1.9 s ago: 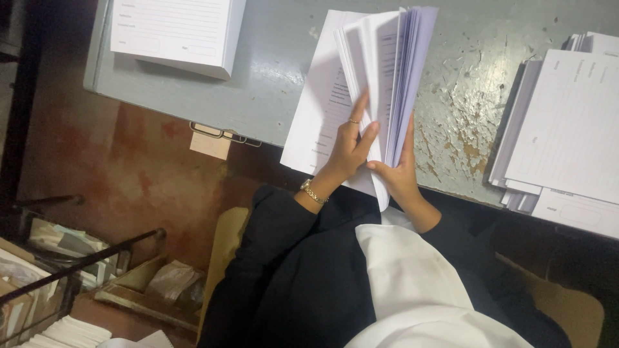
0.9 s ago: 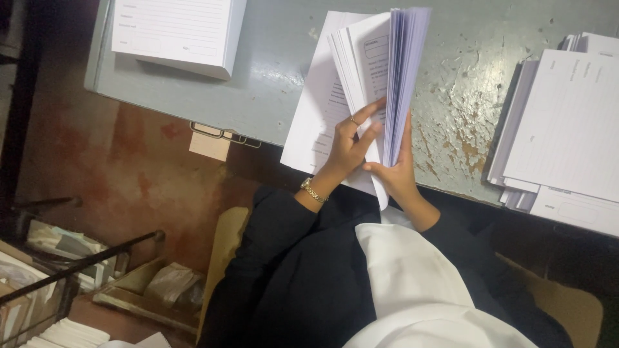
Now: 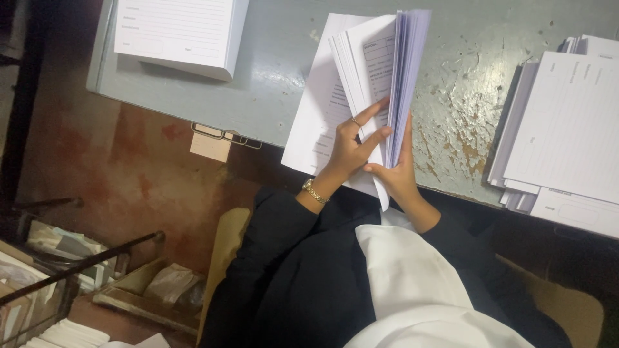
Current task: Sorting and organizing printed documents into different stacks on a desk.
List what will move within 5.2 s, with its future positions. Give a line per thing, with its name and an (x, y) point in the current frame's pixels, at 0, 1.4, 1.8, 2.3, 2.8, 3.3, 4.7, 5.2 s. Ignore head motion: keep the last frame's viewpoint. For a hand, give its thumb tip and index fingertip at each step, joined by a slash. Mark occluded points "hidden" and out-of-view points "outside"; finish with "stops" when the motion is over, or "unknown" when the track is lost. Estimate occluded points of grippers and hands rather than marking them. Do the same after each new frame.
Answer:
batch of printed lesson plan forms: (384, 94) (383, 102) (375, 104) (487, 57) (401, 39) (367, 98) hidden hidden
left hand: (393, 129)/(388, 98) (380, 130)/(373, 93) (376, 133)/(356, 86) (374, 122)/(354, 87) (304, 102)/(295, 88) (315, 105)/(286, 82) (385, 134)/(395, 115) (353, 115)/(358, 95)
right hand: (362, 165)/(411, 110) (399, 144)/(443, 107) (399, 151)/(407, 129) (452, 158)/(478, 135) (502, 136)/(525, 124) (440, 140)/(451, 133) unknown

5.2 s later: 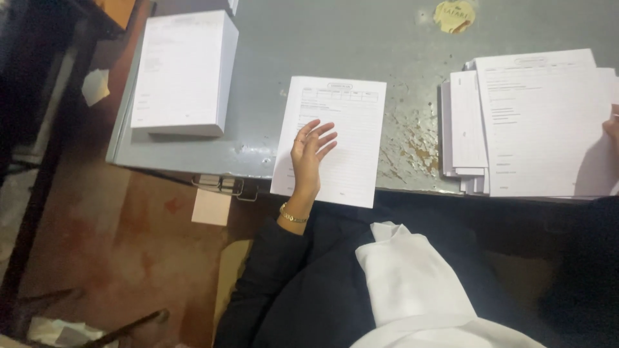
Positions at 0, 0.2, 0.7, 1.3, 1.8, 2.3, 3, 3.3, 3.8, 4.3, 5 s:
batch of printed lesson plan forms: (331, 141) (331, 141) (331, 141) (343, 148) (343, 138) (338, 135) stops
left hand: (315, 134)/(317, 120) (313, 135)/(314, 121) (323, 138)/(328, 129) (333, 147)/(338, 138) (338, 147)/(343, 137) (334, 150)/(341, 133) (331, 150)/(340, 133) (335, 151)/(341, 134) (330, 150)/(338, 133) (335, 151)/(337, 131) (336, 151)/(339, 133)

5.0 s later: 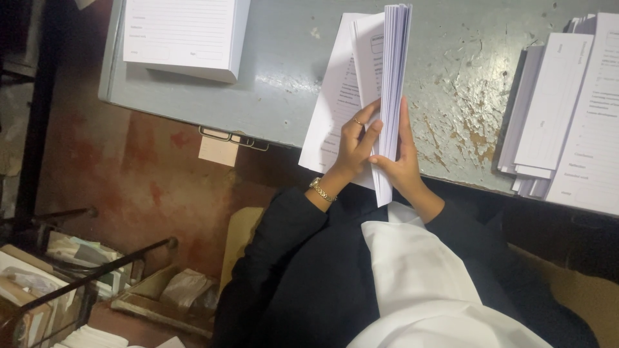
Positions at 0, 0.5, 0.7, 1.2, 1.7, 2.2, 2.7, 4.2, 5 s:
batch of printed lesson plan forms: (387, 101) (386, 100) (385, 100) (385, 99) (383, 99) (381, 99) (380, 99) (385, 102) (382, 117)
left hand: (380, 121)/(386, 97) (374, 120)/(384, 97) (381, 121)/(385, 97) (380, 121)/(384, 94) (373, 117)/(382, 93) (377, 117)/(384, 93) (377, 119)/(380, 91) (373, 120)/(353, 79) (382, 124)/(374, 83)
right hand: (366, 156)/(407, 99) (366, 156)/(407, 99) (367, 155)/(408, 99) (366, 155)/(407, 99) (366, 156)/(406, 99) (365, 158)/(406, 99) (366, 156)/(406, 99) (391, 137)/(430, 95) (407, 145)/(426, 109)

